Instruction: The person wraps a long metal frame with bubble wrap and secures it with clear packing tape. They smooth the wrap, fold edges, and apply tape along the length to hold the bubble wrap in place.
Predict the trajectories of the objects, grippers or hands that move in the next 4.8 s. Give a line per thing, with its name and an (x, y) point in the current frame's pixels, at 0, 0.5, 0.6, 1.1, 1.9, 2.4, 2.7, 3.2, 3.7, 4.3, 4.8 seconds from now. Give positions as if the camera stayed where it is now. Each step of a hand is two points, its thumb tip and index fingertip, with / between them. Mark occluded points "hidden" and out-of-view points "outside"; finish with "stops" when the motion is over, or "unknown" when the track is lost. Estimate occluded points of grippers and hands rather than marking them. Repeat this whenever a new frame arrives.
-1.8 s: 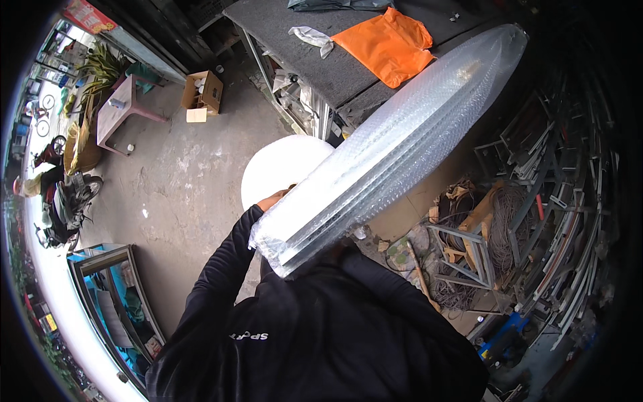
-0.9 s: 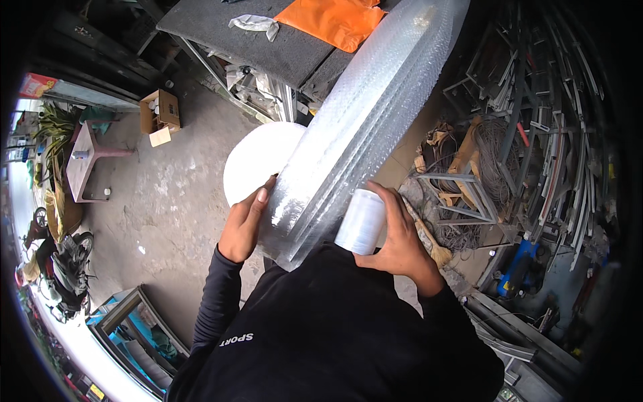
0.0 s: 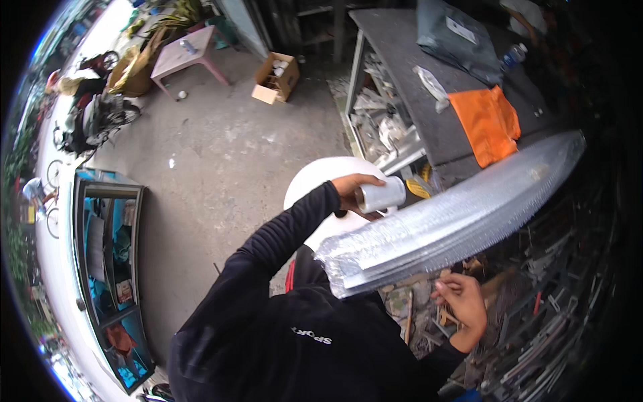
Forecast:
long bubble-wrapped metal frame: (464, 219) (464, 219) (486, 215) (470, 218) (426, 216) (459, 220) (427, 215) (433, 212) (434, 218) (435, 205) (451, 194)
roll of clear packing tape: (382, 194) (393, 178) (408, 177) (398, 286) (354, 184) (384, 200) (385, 278) (374, 171) (429, 279) (383, 168) (456, 223)
left hand: (382, 182)/(385, 195) (385, 201)/(384, 183) (379, 260)/(378, 206) (336, 245)/(338, 205) (355, 175)/(353, 180) (358, 154)/(365, 184) (374, 199)/(370, 205) (374, 185)/(373, 160) (383, 185)/(379, 194) (394, 155)/(384, 167) (411, 175)/(401, 185)
right hand: (436, 283)/(435, 285) (379, 190)/(406, 146) (398, 192)/(431, 143) (381, 298)/(424, 272) (379, 247)/(388, 241) (376, 206)/(417, 157) (369, 283)/(410, 267) (442, 252)/(461, 257) (408, 296)/(455, 262) (418, 244)/(435, 243) (434, 240)/(484, 204)

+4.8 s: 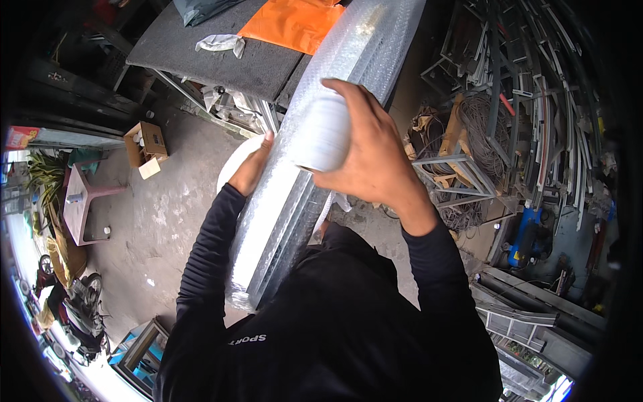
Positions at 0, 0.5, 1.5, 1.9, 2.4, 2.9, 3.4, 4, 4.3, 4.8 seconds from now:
long bubble-wrapped metal frame: (323, 100) (320, 122) (329, 158) (304, 206) (324, 162) (331, 161) (331, 161) (317, 168) (290, 204) (317, 145)
roll of clear packing tape: (323, 134) (292, 166) (261, 200) (246, 201) (362, 239) (267, 178) (238, 174) (250, 160) (257, 151) (345, 187)
left hand: (262, 130)/(275, 139) (264, 150)/(272, 157) (250, 193)/(266, 196) (233, 190)/(251, 188) (263, 184)/(289, 191) (254, 177)/(271, 180) (225, 161)/(268, 176) (281, 167)/(289, 171) (240, 147)/(255, 143) (296, 155)/(304, 164)
right hand: (322, 166)/(331, 91) (301, 172)/(287, 167) (331, 247)/(344, 222) (245, 224)/(249, 181) (355, 261)/(362, 204) (370, 172)/(390, 155) (253, 195)/(246, 121) (322, 199)/(334, 179) (259, 193)/(265, 103) (336, 196)/(354, 160)

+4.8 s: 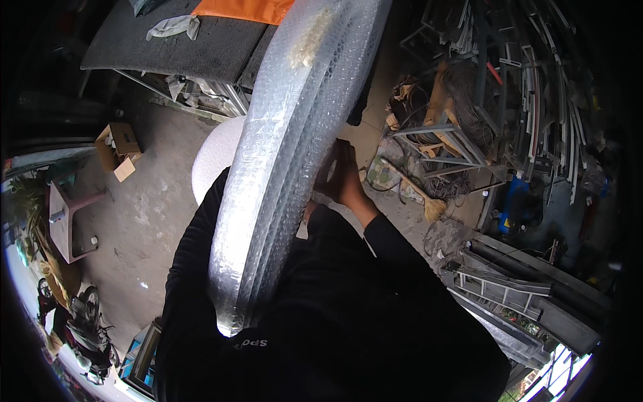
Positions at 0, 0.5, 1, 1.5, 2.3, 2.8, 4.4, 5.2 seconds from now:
long bubble-wrapped metal frame: (291, 126) (286, 132) (291, 122) (294, 117) (290, 115) (268, 192) (272, 219) (299, 167)
roll of clear packing tape: (327, 169) (237, 107) (368, 162) (235, 119) (215, 170) (312, 252) (177, 219) (238, 188)
left hand: (269, 139)/(279, 147) (224, 104)/(226, 107) (258, 124)/(270, 122) (234, 117)/(225, 126) (224, 199)/(255, 186) (204, 260)/(235, 245) (179, 225)/(235, 206) (234, 203)/(244, 199)
right hand: (317, 180)/(334, 139) (304, 136)/(329, 95) (356, 183)/(373, 128) (322, 162)/(323, 156) (224, 198)/(193, 104) (304, 263)/(317, 226) (187, 242)/(168, 170) (285, 221)/(284, 198)

